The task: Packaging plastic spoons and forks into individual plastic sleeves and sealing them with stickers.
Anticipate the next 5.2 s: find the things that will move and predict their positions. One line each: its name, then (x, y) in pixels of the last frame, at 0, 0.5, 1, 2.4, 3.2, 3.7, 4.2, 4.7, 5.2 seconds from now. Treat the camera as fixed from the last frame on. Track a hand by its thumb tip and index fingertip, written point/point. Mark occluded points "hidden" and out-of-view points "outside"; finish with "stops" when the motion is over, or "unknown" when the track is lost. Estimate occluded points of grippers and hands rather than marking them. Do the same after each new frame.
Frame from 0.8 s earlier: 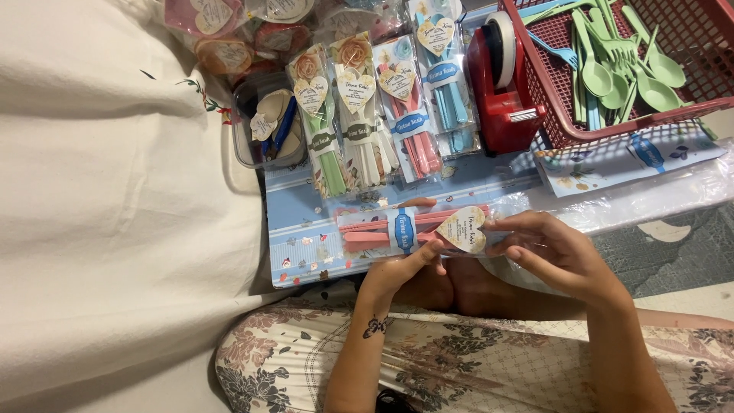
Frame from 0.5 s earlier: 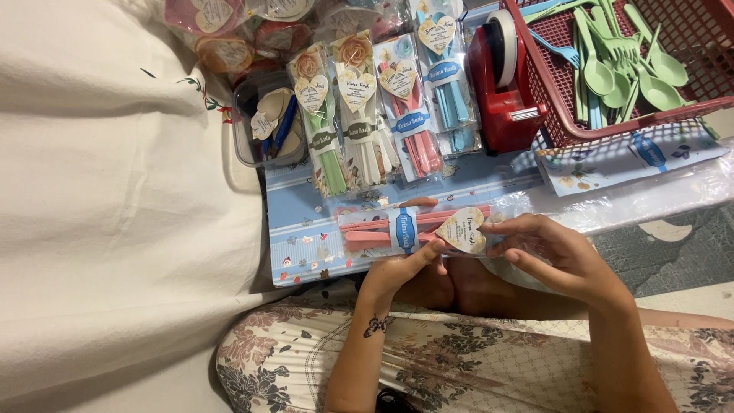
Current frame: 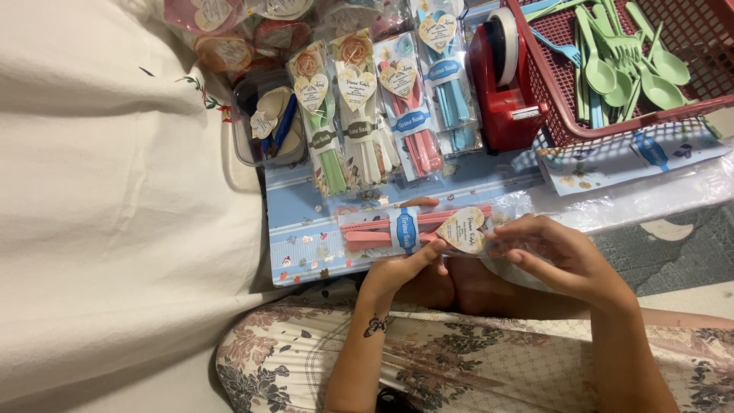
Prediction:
pink cutlery set in clear plastic sleeve: (430, 231) (428, 232) (429, 231) (557, 274) (492, 288) (516, 346) (512, 349) (498, 278) (491, 239)
left hand: (443, 243)/(440, 248) (444, 243)/(437, 207) (444, 247)/(440, 210) (448, 302)/(486, 261) (490, 293)/(498, 262) (484, 347)/(492, 322) (482, 412)/(504, 391) (483, 365)/(484, 336) (470, 304)/(467, 297)
right hand: (512, 260)/(495, 236) (512, 259)/(498, 225) (514, 263)/(498, 234) (696, 234)/(714, 222) (545, 277)/(544, 241) (558, 354)/(551, 340) outside/(542, 387) (541, 375)/(540, 345) (525, 311)/(532, 296)

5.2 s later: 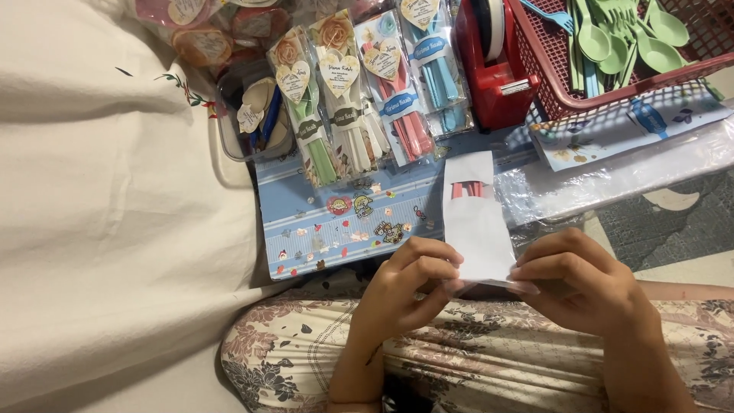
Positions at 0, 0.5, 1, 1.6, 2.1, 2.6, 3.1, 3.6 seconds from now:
pink cutlery set in clear plastic sleeve: (477, 218) (475, 211) (468, 208) (458, 208) (458, 206) (416, 326) (487, 330) (465, 297)
left hand: (457, 285)/(454, 278) (448, 273)/(452, 275) (443, 266)/(453, 262) (461, 286)/(456, 261) (440, 253)/(451, 247) (408, 279)/(410, 290) (500, 266)/(522, 241) (488, 266)/(486, 245)
right hand: (514, 289)/(521, 274) (516, 273)/(530, 269) (513, 274)/(501, 272) (504, 259)/(494, 246) (502, 262)/(496, 248) (502, 283)/(498, 266) (503, 296)/(488, 283) (493, 261)/(479, 231)

